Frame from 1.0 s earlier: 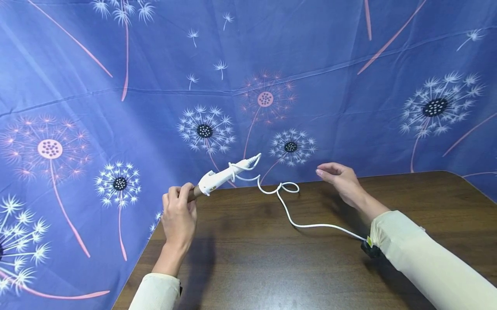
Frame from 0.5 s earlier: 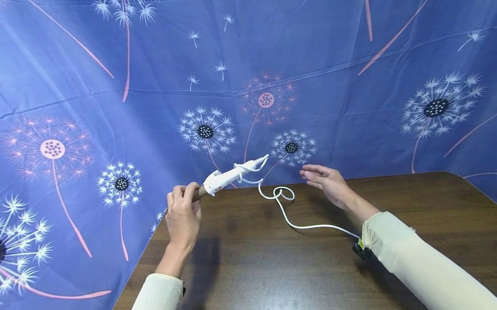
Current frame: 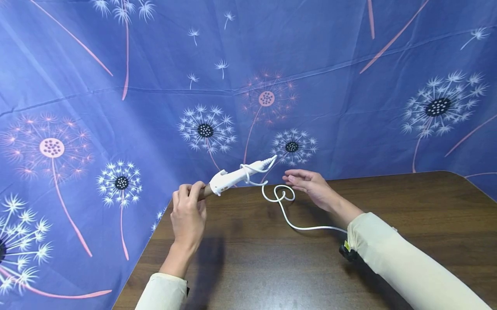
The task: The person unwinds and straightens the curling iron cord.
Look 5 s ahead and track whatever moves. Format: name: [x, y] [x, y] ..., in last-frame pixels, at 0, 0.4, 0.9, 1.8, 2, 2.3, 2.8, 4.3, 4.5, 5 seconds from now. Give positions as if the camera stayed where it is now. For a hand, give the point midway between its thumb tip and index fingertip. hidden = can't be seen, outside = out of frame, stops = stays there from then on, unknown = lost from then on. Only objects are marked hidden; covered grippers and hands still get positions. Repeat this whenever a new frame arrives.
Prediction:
white curling iron with cord: [231, 179] [233, 180] [234, 180] [226, 187] [218, 182] [218, 182] [222, 202] [166, 198] stops
left hand: [206, 193] [209, 194] [210, 193] [201, 202] [197, 201] [197, 201] [195, 208] [152, 227] stops
right hand: [292, 176] [281, 180] [271, 187] [290, 159] [294, 163] [297, 165] [304, 154] [302, 167] [297, 169] [303, 166]

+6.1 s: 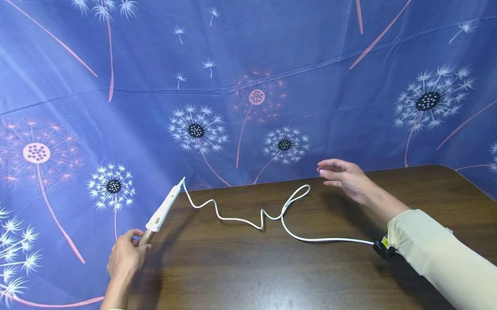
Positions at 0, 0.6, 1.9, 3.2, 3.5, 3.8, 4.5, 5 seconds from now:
white curling iron with cord: [161, 214] [159, 223] [164, 231] [159, 234] stops
left hand: [147, 243] [145, 248] [150, 257] [146, 263] [145, 263] [148, 262] stops
right hand: [325, 169] [335, 175] [355, 181] [371, 190] [373, 191] [375, 192] [384, 198] [391, 206]

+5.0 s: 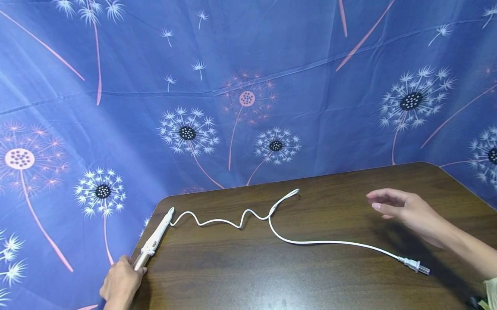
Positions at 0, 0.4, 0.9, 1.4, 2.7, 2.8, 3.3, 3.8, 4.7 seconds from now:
left hand: [141, 269] [143, 267] [142, 266] [136, 256] [135, 260] [136, 258] [136, 250] [133, 247] [136, 249]
right hand: [379, 202] [384, 211] [390, 217] [394, 219] [399, 224] [399, 225] [392, 237] [382, 254] [407, 254]

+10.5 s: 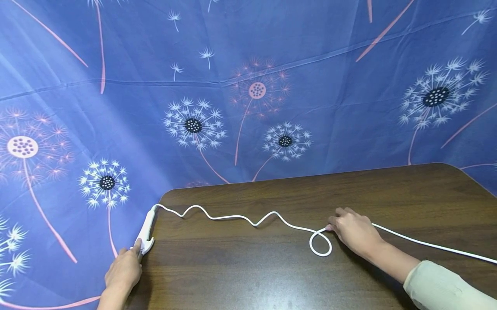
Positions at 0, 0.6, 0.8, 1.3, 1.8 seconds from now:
right hand: [335, 229] [369, 211] [380, 203] [393, 195] [391, 195]

